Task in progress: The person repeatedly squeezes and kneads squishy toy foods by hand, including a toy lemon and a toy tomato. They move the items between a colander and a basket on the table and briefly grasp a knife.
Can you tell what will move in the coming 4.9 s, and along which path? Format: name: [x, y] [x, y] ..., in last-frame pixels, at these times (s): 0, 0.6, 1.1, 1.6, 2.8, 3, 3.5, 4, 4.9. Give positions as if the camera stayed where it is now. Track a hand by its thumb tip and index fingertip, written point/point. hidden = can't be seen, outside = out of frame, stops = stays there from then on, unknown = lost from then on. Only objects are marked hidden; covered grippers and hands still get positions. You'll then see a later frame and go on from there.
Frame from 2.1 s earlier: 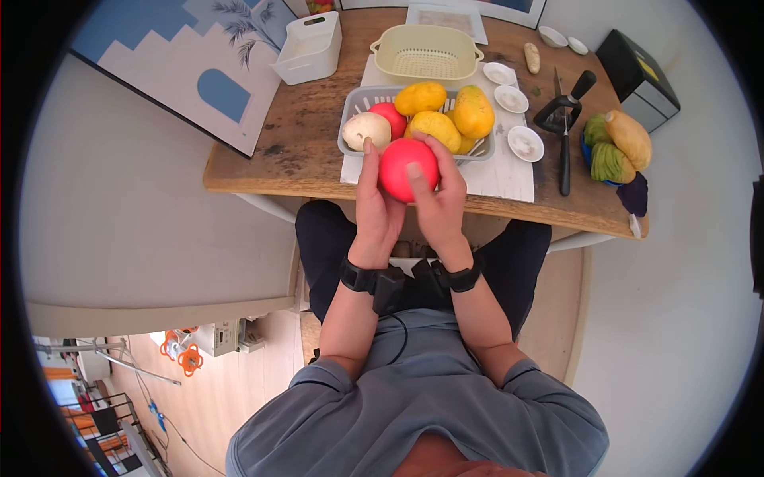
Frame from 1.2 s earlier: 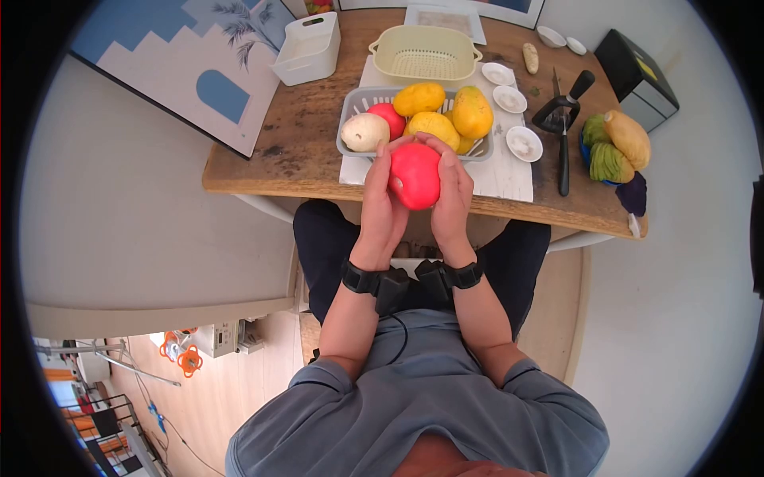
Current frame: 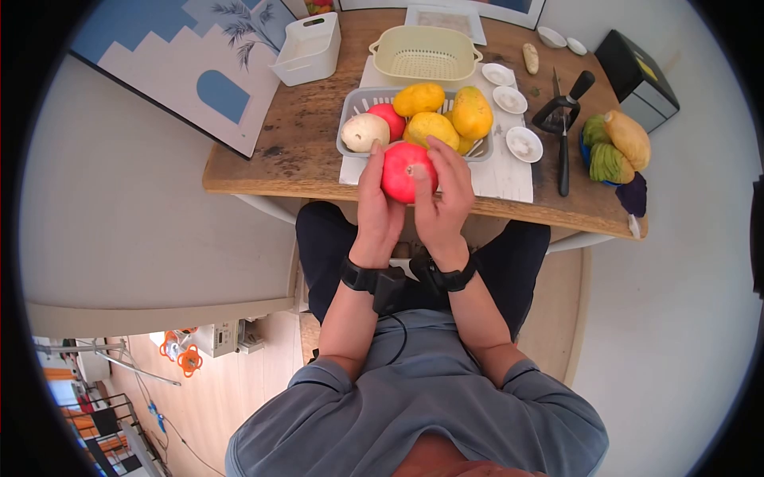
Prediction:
left hand: [370, 146]/[396, 134] [366, 145]/[402, 136] [359, 146]/[390, 133] [376, 148]/[406, 141] [390, 149]/[390, 128] [380, 148]/[385, 128] [361, 146]/[385, 132] stops
right hand: [417, 167]/[430, 147] [418, 163]/[416, 150] [388, 182]/[415, 149] [437, 156]/[423, 149] [424, 159]/[432, 141] [412, 165]/[427, 138] [411, 170]/[424, 143] [411, 176]/[421, 141] [404, 174]/[418, 147]

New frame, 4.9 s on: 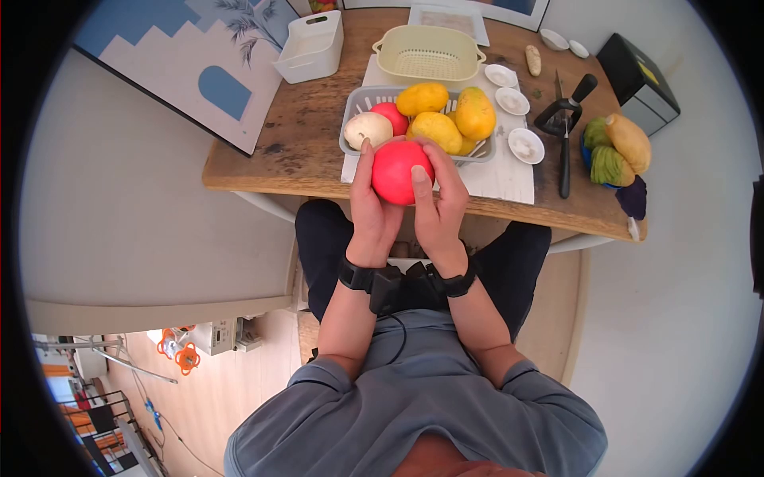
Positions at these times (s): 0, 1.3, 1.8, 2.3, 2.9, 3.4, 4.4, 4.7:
right hand: [408, 173]/[423, 146] [420, 166]/[421, 143] [420, 168]/[426, 141] [404, 182]/[427, 147] [406, 173]/[423, 142] [415, 175]/[423, 146] [413, 167]/[430, 142] [383, 188]/[414, 142]

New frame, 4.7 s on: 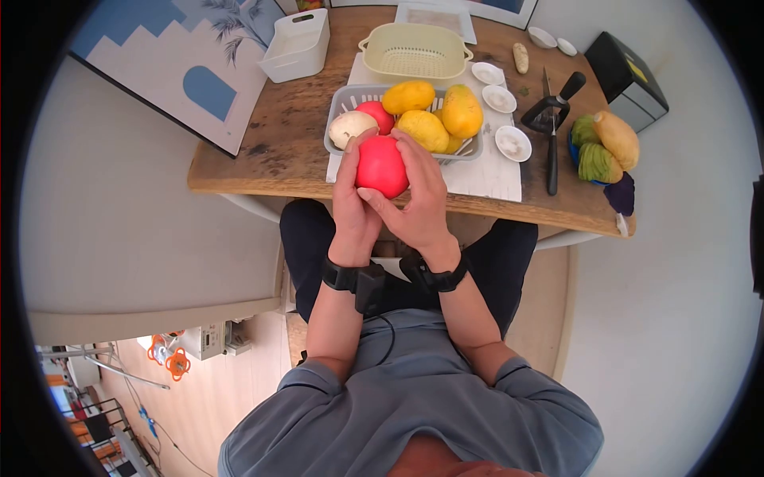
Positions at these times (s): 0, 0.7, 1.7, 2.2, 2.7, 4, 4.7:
red toy tomato: [383, 167] [393, 179] [396, 162] [390, 162] [390, 164] [392, 166] [405, 163]
left hand: [348, 144]/[375, 129] [357, 147]/[390, 140] [343, 145]/[371, 125] [356, 146]/[374, 132] [351, 142]/[378, 127] [350, 144]/[380, 128] [364, 146]/[388, 127]
right hand: [368, 188]/[400, 142] [392, 181]/[411, 153] [390, 171]/[417, 141] [374, 181]/[407, 140] [401, 169]/[415, 141] [410, 168]/[414, 143] [413, 156]/[418, 147]

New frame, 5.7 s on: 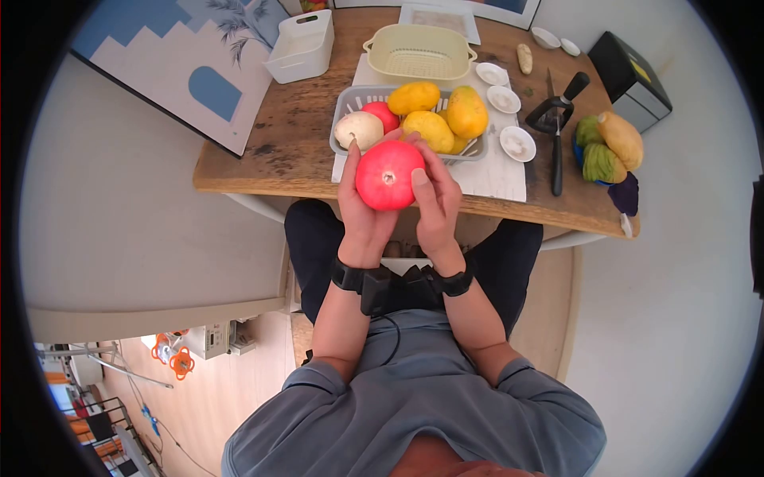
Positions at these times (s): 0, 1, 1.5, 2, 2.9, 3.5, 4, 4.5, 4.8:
left hand: [356, 145]/[395, 127] [343, 144]/[391, 130] [339, 144]/[383, 136] [348, 143]/[392, 129] [342, 144]/[385, 134] [348, 143]/[381, 127] [343, 145]/[375, 130] stops
right hand: [416, 171]/[417, 145] [396, 178]/[411, 145] [368, 196]/[397, 151] [394, 178]/[420, 141] [381, 184]/[411, 142] [399, 176]/[409, 143] [368, 189]/[399, 147] [383, 183]/[409, 146] [368, 192]/[397, 151]

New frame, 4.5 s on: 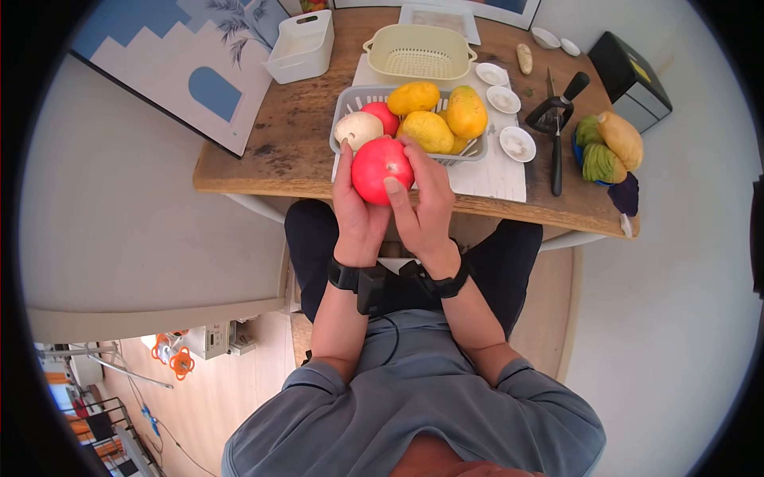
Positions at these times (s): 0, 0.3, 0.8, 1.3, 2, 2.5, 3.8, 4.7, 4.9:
left hand: [340, 146]/[372, 128] [339, 146]/[372, 132] [336, 144]/[378, 133] [333, 141]/[374, 121] [336, 145]/[373, 132] [351, 145]/[388, 138] [328, 147]/[358, 133] [342, 148]/[380, 135] [343, 150]/[381, 137]
right hand: [382, 183]/[408, 146] [368, 192]/[397, 151] [388, 177]/[412, 145] [388, 177]/[415, 142] [370, 188]/[399, 143] [389, 177]/[411, 148] [369, 185]/[394, 150] [405, 172]/[408, 147] [398, 171]/[410, 150]

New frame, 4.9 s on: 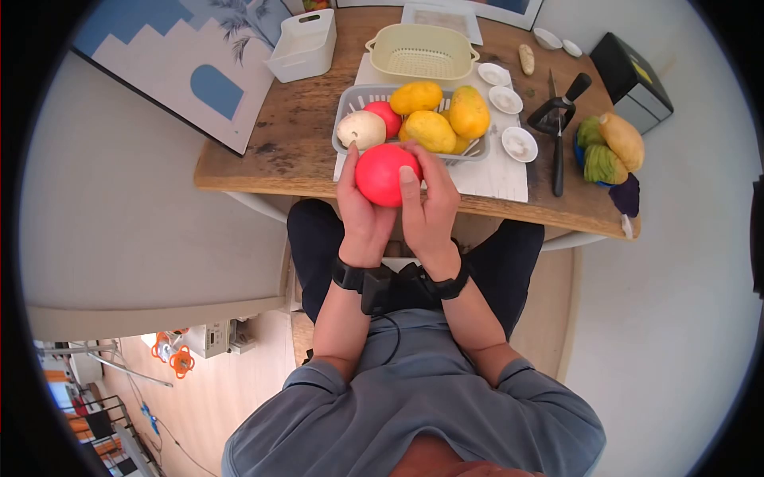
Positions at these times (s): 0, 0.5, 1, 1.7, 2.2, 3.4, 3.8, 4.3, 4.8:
red toy tomato: [388, 175] [384, 168] [385, 172] [383, 172] [392, 169] [431, 141] [419, 122] [415, 126] [389, 144]
left hand: [346, 149]/[384, 136] [341, 147]/[378, 133] [347, 145]/[381, 134] [348, 145]/[385, 134] [355, 144]/[381, 131] [409, 105]/[435, 119] [382, 96]/[415, 107] [397, 98]/[407, 97] [361, 125]/[377, 111]
right hand: [402, 170]/[413, 149] [378, 183]/[411, 147] [376, 188]/[406, 144] [376, 182]/[408, 142] [388, 185]/[410, 143] [442, 153]/[436, 137] [428, 144]/[435, 121] [405, 166]/[435, 119] [390, 169]/[424, 136]

